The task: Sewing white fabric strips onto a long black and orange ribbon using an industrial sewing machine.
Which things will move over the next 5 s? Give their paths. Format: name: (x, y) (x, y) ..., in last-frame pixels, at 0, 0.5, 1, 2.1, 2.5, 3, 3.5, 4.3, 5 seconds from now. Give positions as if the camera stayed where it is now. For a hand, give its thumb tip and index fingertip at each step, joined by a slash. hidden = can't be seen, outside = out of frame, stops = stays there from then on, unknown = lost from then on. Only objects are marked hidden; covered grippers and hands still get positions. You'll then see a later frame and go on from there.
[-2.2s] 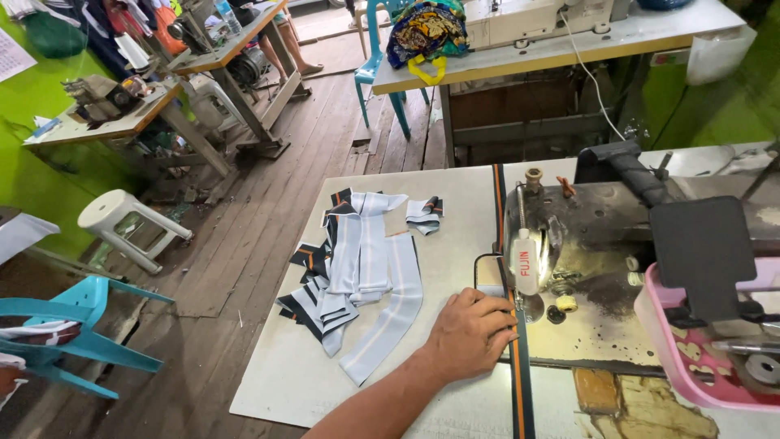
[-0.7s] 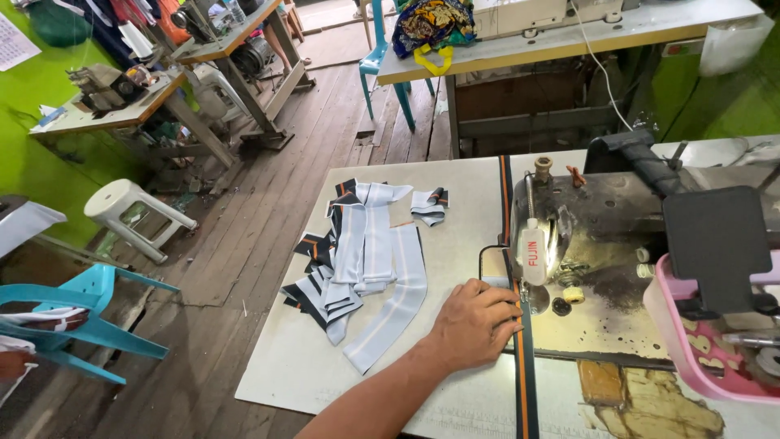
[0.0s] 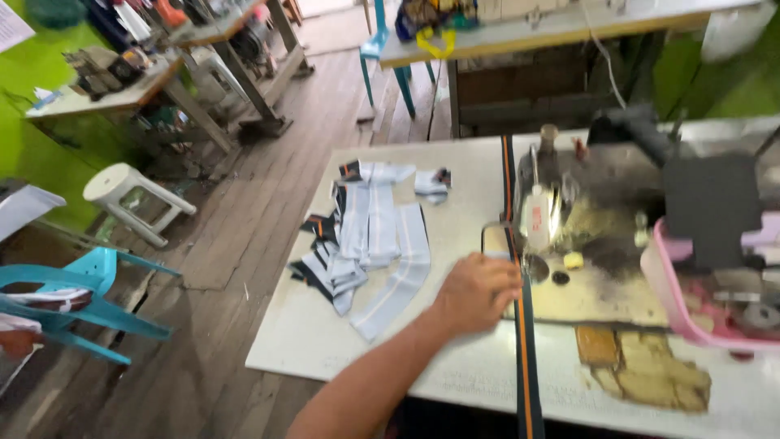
long black and orange ribbon: (522, 305) (525, 318) (527, 316) (525, 310) (520, 294) (521, 291) (520, 285) (520, 274) (525, 301)
left hand: (519, 287)/(517, 281) (506, 304)/(514, 295) (528, 346)/(523, 315) (535, 363)/(525, 318) (531, 359)/(520, 317) (531, 350)/(520, 311) (524, 307)/(517, 273) (510, 260)/(513, 242) (507, 297)/(515, 281)

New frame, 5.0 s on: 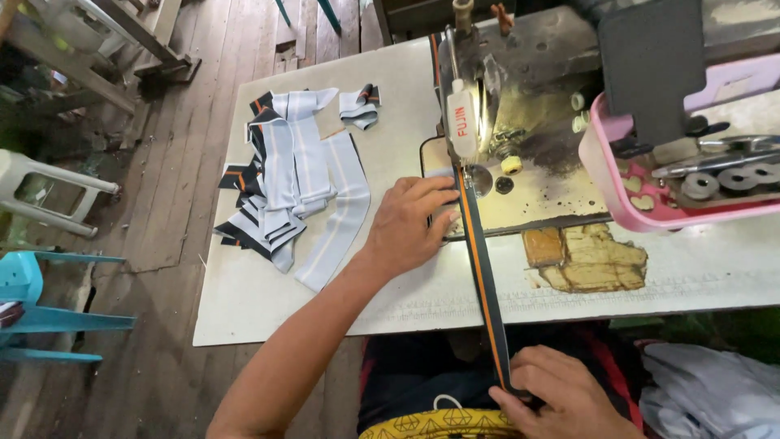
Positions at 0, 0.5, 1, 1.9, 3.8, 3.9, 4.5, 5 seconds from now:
long black and orange ribbon: (470, 213) (473, 216) (469, 209) (465, 196) (474, 193) (468, 208) (466, 216) (469, 223)
left hand: (453, 213)/(459, 194) (477, 255)/(469, 218) (480, 271)/(466, 218) (475, 250)/(464, 201) (426, 225)/(433, 204) (425, 237)/(431, 216) (454, 239)/(459, 213) (479, 259)/(466, 218)
right hand: (490, 386)/(511, 389) (487, 390)/(511, 398) (484, 366)/(506, 370) (474, 300)/(475, 270) (534, 367)/(566, 367) (501, 374)/(544, 380) (495, 390)/(531, 397) (487, 384)/(501, 393)

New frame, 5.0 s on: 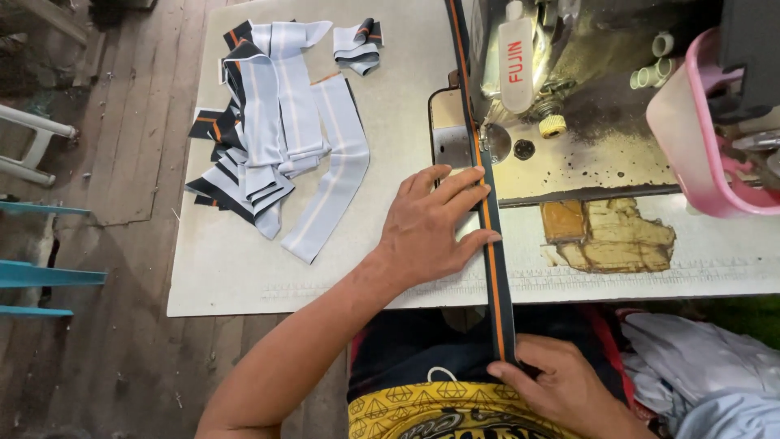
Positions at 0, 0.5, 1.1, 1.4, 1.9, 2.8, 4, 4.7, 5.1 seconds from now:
long black and orange ribbon: (486, 195) (484, 189) (483, 164) (481, 158) (478, 146) (478, 172) (481, 180) (478, 172) (479, 165)
left hand: (497, 236)/(485, 189) (498, 255)/(481, 204) (492, 241)/(480, 193) (487, 212)/(476, 166) (485, 170)/(475, 129) (455, 186)/(461, 157) (485, 236)/(479, 194) stops
right hand: (493, 366)/(506, 374) (510, 359)/(516, 353) (489, 299)/(497, 267) (483, 271)/(489, 233) (486, 234)/(487, 187) (484, 328)/(478, 326) (486, 342)/(509, 358) (499, 347)/(511, 341) (491, 307)/(490, 273)

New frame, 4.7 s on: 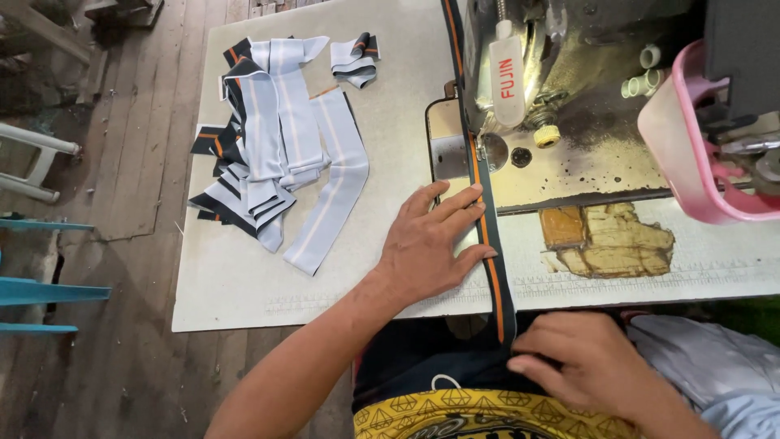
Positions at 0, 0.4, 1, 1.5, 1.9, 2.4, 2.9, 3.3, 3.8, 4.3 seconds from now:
long black and orange ribbon: (480, 183) (481, 176) (484, 173) (479, 160) (477, 157) (481, 154) (481, 157) (483, 153) (482, 160) (477, 147)
left hand: (493, 253)/(481, 207) (489, 252)/(481, 210) (486, 214)/(479, 175) (480, 170)/(472, 139) (468, 162)/(465, 135) (486, 212)/(478, 185) (486, 222)/(479, 190) (488, 228)/(480, 194) (482, 229)/(481, 192) (475, 192)/(476, 161)
right hand: (508, 358)/(520, 352) (499, 318)/(496, 284) (489, 284)/(487, 247) (486, 234)/(489, 203) (510, 237)/(506, 214) (508, 279)/(502, 257) (503, 288)/(497, 257) (503, 290)/(491, 256) (504, 299)/(495, 257) (501, 262)/(486, 211)

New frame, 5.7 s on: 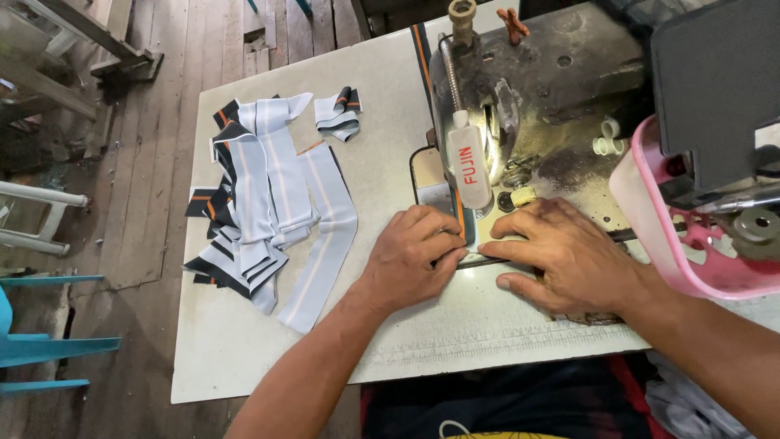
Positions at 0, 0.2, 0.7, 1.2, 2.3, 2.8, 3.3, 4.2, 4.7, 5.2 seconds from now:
long black and orange ribbon: (452, 183) (450, 182) (450, 182) (451, 184) (451, 175) (437, 132) (432, 122) stops
white fabric strip: (338, 232) (338, 232) (338, 232) (338, 232) (338, 232) (338, 232) (338, 232) (332, 229) (333, 233) (410, 299)
left hand: (465, 249)/(461, 248) (460, 246)/(459, 248) (464, 249)/(463, 253) (462, 252)/(460, 255) (455, 272)/(466, 250) (444, 231)/(461, 216) (442, 224)/(459, 205) (314, 302)/(313, 304) (316, 304)/(313, 311) (461, 364)/(449, 364)
right hand: (498, 280)/(487, 253) (495, 282)/(483, 253) (495, 284)/(482, 256) (496, 283)/(483, 255) (497, 291)/(477, 251) (487, 262)/(475, 211) (490, 257)/(481, 211) (502, 251)/(492, 216) (503, 250)/(491, 213) (481, 385)/(458, 338)

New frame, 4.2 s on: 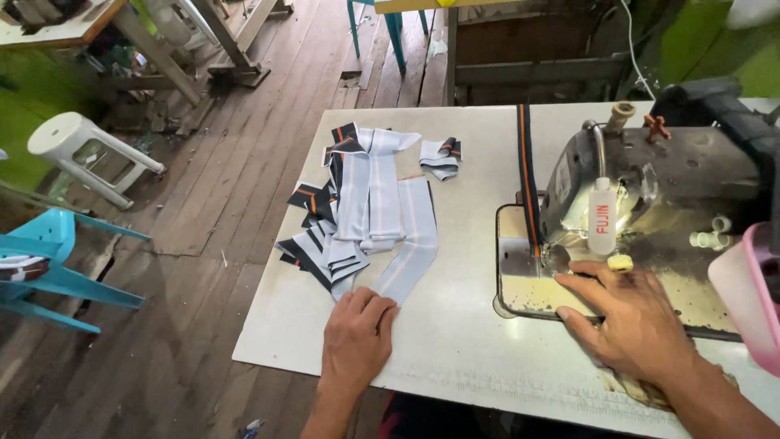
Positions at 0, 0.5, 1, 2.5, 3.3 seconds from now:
white fabric strip: (416, 250) (417, 253) (474, 330) (524, 375) (535, 382)
left hand: (392, 306)/(390, 307) (395, 307)/(389, 313) (517, 400)/(504, 397) (519, 352)/(523, 350) (529, 359)/(524, 358)
right hand: (567, 313)/(562, 280) (569, 312)/(564, 276) (534, 425)/(522, 374) (531, 368)/(518, 341) (540, 369)/(578, 384)

